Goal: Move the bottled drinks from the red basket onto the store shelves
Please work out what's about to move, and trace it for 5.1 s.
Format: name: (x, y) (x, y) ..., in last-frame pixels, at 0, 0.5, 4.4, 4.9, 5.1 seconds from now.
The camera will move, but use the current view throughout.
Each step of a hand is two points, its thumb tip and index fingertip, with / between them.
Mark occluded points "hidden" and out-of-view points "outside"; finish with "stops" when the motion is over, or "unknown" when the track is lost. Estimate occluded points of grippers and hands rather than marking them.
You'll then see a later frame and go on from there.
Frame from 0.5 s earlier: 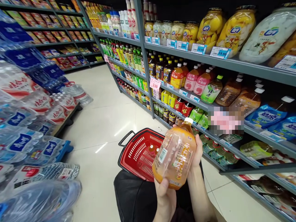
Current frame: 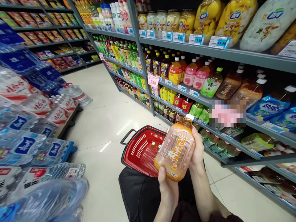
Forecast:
amber tea bottle with white cap: (176, 150) (177, 150) (221, 87) (223, 89) (225, 89)
left hand: (159, 163)/(167, 149) (173, 170)/(164, 152) unknown
right hand: (192, 128)/(185, 121) (193, 128)/(184, 123) (227, 75)/(228, 74) (227, 75)/(230, 77) (228, 74)/(231, 76)

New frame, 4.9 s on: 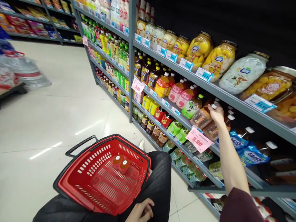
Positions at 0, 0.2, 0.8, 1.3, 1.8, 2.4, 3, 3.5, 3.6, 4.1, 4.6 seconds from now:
pink peach drink bottle: (124, 165) (124, 165) (124, 165) (124, 165) (124, 165) (127, 165) (124, 173) (115, 191) (115, 191) (118, 189) (145, 191)
left hand: (153, 213)/(154, 209) (152, 212)/(154, 209) outside/(155, 215) (147, 210)/(150, 204) (131, 178)/(132, 177) (127, 172)/(129, 169) (123, 185)/(123, 182) (116, 198)/(116, 195) (114, 197)/(116, 194) (108, 201)/(114, 200) (138, 186)/(143, 175)
right hand: (207, 105)/(209, 107) (208, 104)/(210, 107) (173, 144)/(173, 141) (163, 160)/(164, 157) (163, 160)/(165, 157) (159, 154)/(160, 152) (158, 153)/(159, 152) (158, 154)/(159, 153) (156, 156)/(156, 154) (117, 207)/(116, 174) (159, 182)/(154, 176)

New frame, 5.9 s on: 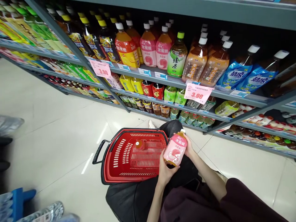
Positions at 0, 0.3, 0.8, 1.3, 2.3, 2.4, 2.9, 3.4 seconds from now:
pink peach drink bottle: (176, 149) (176, 148) (176, 148) (174, 154) (162, 162) (163, 161) (167, 156) (165, 157)
left hand: (179, 166)/(165, 150) (178, 163)/(164, 150) (178, 163)/(165, 149) (176, 173)/(161, 153) (148, 172)/(172, 171) (149, 170)/(172, 166) (170, 177)/(157, 158) (172, 170)/(153, 162)
right hand: (182, 134)/(179, 133) (184, 133)/(180, 133) (184, 133)/(180, 133) (180, 133)/(177, 135) (156, 153)/(151, 153) (158, 152)/(153, 153) (163, 140)/(163, 137) (162, 143)/(162, 140)

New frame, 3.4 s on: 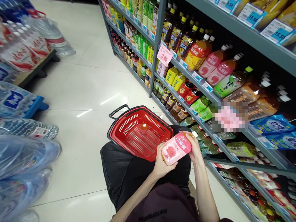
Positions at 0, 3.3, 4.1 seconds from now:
pink peach drink bottle: (177, 148) (216, 74) (216, 74)
left hand: (176, 162)/(166, 145) (120, 150)/(112, 149) (107, 160)/(106, 159)
right hand: (185, 134)/(183, 133) (185, 108)/(184, 108) (138, 130)/(138, 126)

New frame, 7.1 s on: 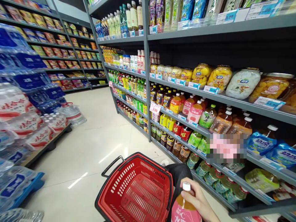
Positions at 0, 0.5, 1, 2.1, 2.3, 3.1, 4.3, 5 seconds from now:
pink peach drink bottle: (186, 209) (188, 214) outside outside (190, 209) (186, 213) (180, 210) (180, 207)
right hand: (182, 192)/(181, 188) (185, 192)/(185, 191) (186, 193)/(192, 196) (192, 190)/(187, 194) (195, 179)/(192, 183) (191, 187)/(184, 192) (181, 188)/(176, 188) (179, 180)/(175, 179)

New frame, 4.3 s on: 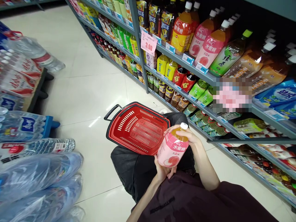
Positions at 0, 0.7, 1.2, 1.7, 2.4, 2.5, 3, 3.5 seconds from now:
pink peach drink bottle: (173, 147) (173, 145) (172, 143) (173, 142) (181, 150) (183, 152) (196, 157) (199, 157)
left hand: (154, 156)/(175, 166) (162, 161)/(180, 163) (176, 162)/(157, 146) (172, 159)/(157, 147) (187, 186)/(209, 190) (191, 189)/(214, 187) (198, 169)/(206, 165) (199, 169)/(208, 164)
right hand: (176, 134)/(171, 133) (174, 127)/(170, 126) (175, 130)/(170, 124) (180, 126)/(174, 121) (186, 123)/(178, 121) (186, 124)/(178, 122) (188, 130)/(193, 122) (194, 129)/(199, 125)

